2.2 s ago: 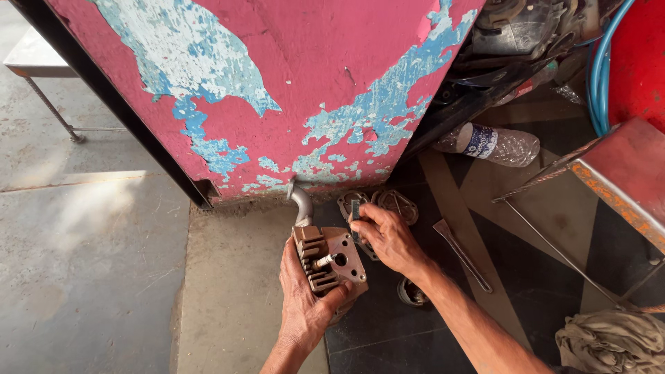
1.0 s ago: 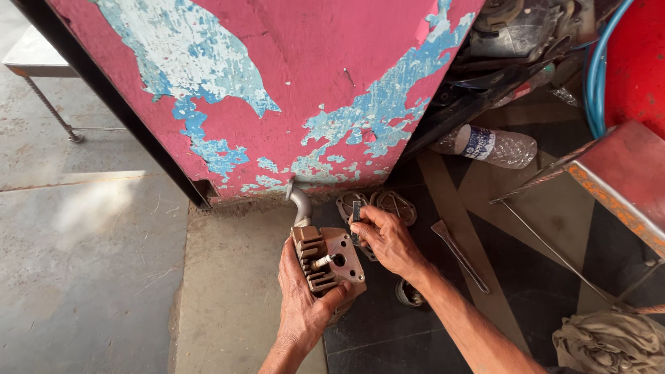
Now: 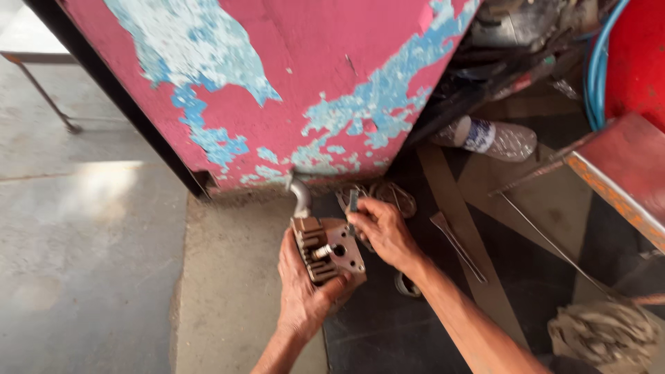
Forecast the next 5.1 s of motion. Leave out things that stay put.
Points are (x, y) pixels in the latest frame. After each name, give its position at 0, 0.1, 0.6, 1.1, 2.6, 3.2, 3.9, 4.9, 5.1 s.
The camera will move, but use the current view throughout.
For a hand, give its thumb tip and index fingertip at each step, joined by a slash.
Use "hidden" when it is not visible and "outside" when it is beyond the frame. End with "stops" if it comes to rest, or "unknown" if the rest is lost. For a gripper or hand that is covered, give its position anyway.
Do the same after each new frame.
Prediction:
small flat scraper blade: (353, 209) (352, 220) (357, 218) (360, 230) (359, 229) (360, 233) (365, 241) (365, 242) (363, 237)
right hand: (351, 221)/(353, 225) (350, 223)/(352, 225) (354, 228)/(358, 233) (355, 230)/(358, 234) (359, 238)/(362, 239) (359, 244)/(365, 243) stops

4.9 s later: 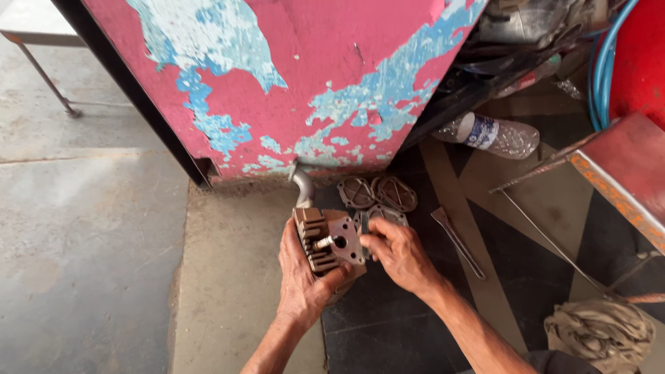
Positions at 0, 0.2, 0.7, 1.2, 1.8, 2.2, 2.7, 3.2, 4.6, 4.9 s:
small flat scraper blade: (365, 235) (363, 230) (363, 230) (363, 234) (364, 231) (368, 236) (370, 234) (366, 229) (374, 244) (377, 245)
right hand: (361, 237)/(364, 235) (361, 237)/(366, 236) (361, 237)/(364, 236) (361, 237)/(364, 238) (362, 238)/(365, 236) (362, 236)/(366, 235) (365, 239)/(367, 239) (364, 239)/(367, 238) (367, 246)/(370, 246) (370, 244)/(373, 245)

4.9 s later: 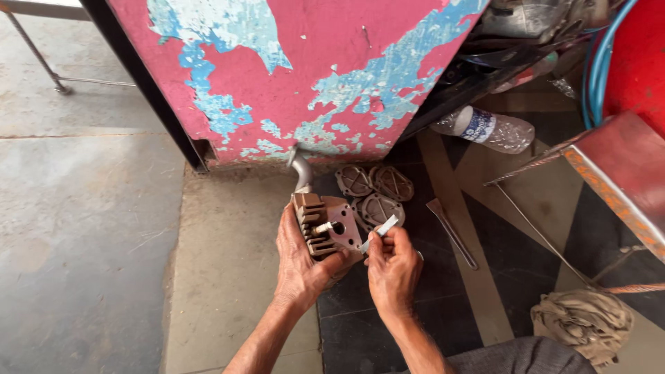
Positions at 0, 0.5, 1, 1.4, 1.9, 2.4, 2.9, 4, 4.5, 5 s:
small flat scraper blade: (378, 234) (377, 233) (380, 233) (377, 230) (374, 233) (407, 239) (390, 257) (385, 259) (384, 258) (377, 255)
right hand: (371, 233)/(374, 234) (369, 233)/(371, 235) (370, 234)/(372, 235) (367, 235)/(369, 236) (367, 236)/(368, 237) (399, 237)/(404, 235) (388, 253)/(391, 247) (373, 259)/(371, 245) (371, 261)/(364, 249) (367, 257)/(362, 247)

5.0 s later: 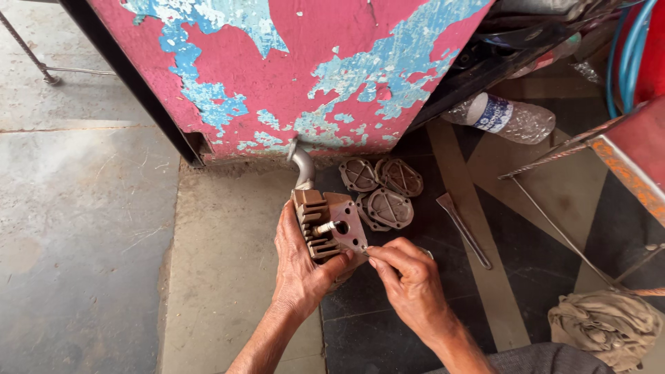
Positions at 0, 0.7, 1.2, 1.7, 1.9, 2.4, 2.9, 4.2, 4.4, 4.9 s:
right hand: (372, 259)/(366, 249) (385, 254)/(380, 244) (375, 259)/(370, 248) (371, 259)/(367, 249) (370, 258)/(365, 248) (370, 256)/(367, 246) (369, 255)/(367, 245) (373, 250)/(370, 240) (373, 252)/(369, 242) (371, 248)/(366, 237)

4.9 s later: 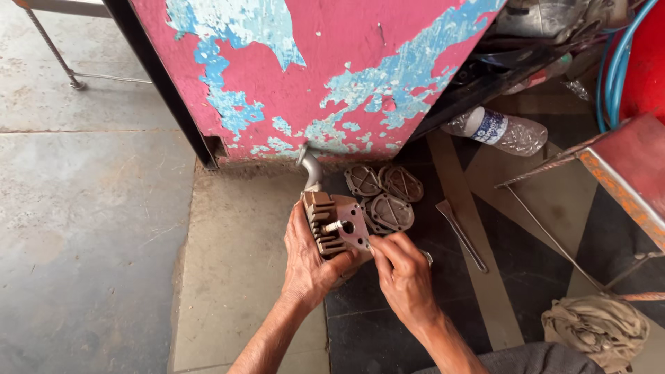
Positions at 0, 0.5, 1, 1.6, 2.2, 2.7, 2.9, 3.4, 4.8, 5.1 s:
finned cylinder head with spark plug and intake pipe: (337, 226) (337, 230) (337, 229) (339, 232) (338, 228) (337, 229) (338, 228) (339, 230) (322, 224) (331, 227)
round metal piston: (427, 259) (427, 259) (427, 259) (427, 259) (427, 259) (454, 252) (451, 251) (460, 251) stops
left hand: (355, 257)/(301, 199) (352, 259)/(303, 201) (354, 258)/(303, 201) (356, 260)/(302, 203) (354, 258)/(305, 200) (353, 257)/(306, 200) (353, 257)/(306, 200) (352, 262)/(309, 204) (305, 214)/(277, 178) (324, 222)/(269, 198)
right hand: (374, 248)/(370, 238) (371, 231)/(368, 223) (369, 218)/(365, 211) (368, 211)/(365, 205) (388, 261)/(387, 247) (458, 234)/(472, 224) (455, 232)/(460, 229) (379, 218)/(378, 202) (362, 246)/(375, 238) (353, 277)/(370, 279)

